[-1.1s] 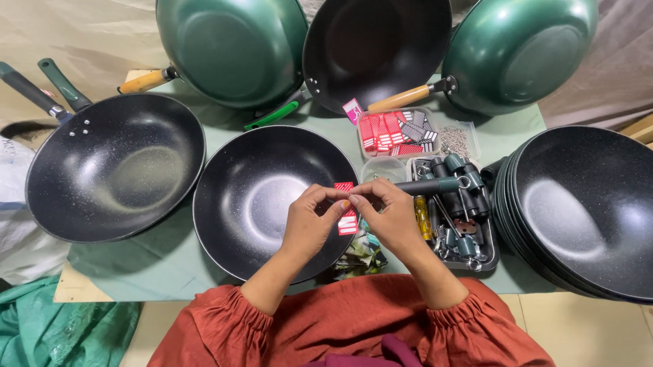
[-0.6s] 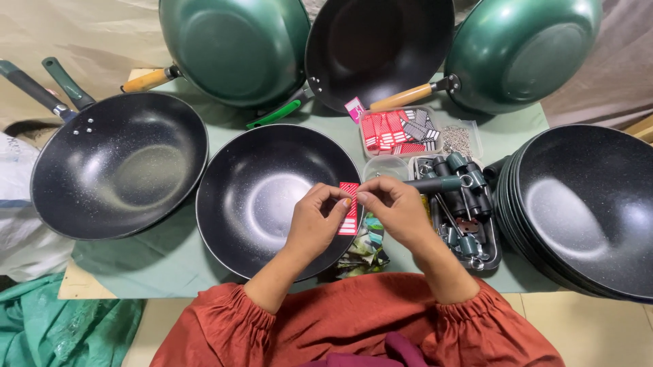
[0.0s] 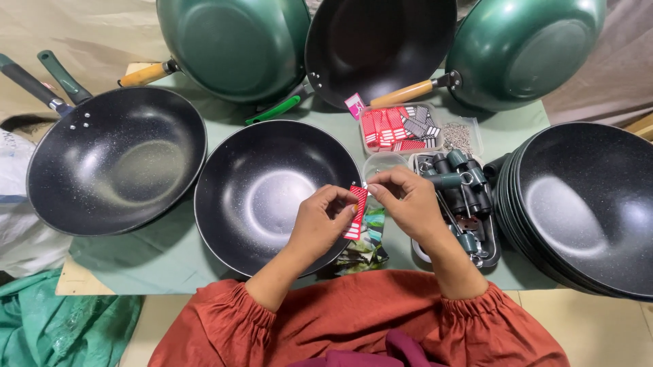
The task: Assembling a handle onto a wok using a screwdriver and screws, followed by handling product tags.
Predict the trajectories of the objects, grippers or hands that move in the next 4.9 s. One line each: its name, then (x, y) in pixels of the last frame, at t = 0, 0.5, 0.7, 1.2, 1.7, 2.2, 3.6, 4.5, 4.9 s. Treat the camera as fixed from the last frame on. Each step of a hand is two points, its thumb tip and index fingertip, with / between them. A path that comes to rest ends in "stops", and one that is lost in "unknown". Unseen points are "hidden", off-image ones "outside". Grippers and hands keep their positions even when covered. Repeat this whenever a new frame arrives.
red and white striped product tag: (356, 213) (356, 214) (357, 214) (356, 214) (356, 214) (355, 217) (376, 209) (388, 209) (393, 209)
left hand: (354, 208)/(356, 200) (356, 209)/(357, 200) (355, 208)/(358, 201) (355, 208)/(357, 201) (356, 207)/(357, 193) (358, 211)/(354, 187) (374, 187)/(374, 181) (385, 185)/(385, 184) (391, 185)/(392, 183)
right hand: (370, 186)/(369, 180) (367, 187)/(366, 184) (368, 187)/(367, 184) (367, 188)/(365, 185) (367, 190)/(363, 185) (363, 196)/(361, 191) (376, 190)/(374, 185) (388, 193)/(385, 185) (393, 189)/(392, 181)

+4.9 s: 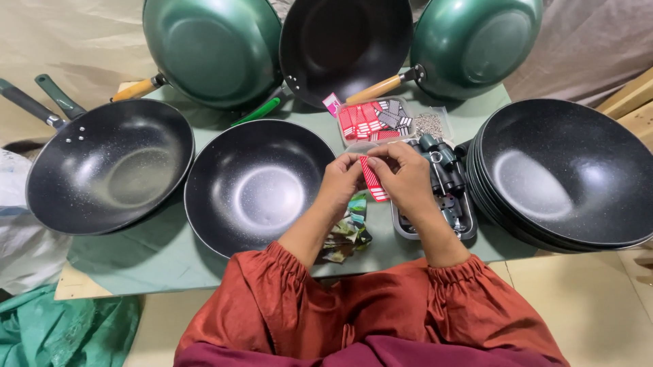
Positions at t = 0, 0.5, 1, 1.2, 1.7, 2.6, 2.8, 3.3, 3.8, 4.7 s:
red and white striped product tag: (372, 179) (374, 171) (368, 164) (366, 161) (366, 164) (373, 167) (374, 171) hidden hidden (436, 208)
left hand: (369, 159)/(371, 158) (363, 156)/(367, 157) (352, 140)/(357, 139) (348, 137)/(353, 136) (353, 141)/(358, 141) (355, 145)/(361, 144) (351, 144)/(356, 144) (353, 142)/(357, 136) (364, 144)/(367, 132) (439, 156)/(443, 162)
right hand: (369, 159)/(367, 152) (383, 150)/(384, 146) (375, 150)/(373, 142) (376, 146)/(376, 141) (377, 143)/(374, 137) (373, 138)/(374, 142) (373, 139)/(374, 141) (363, 144)/(364, 132) (370, 143)/(368, 141) (444, 178)/(445, 177)

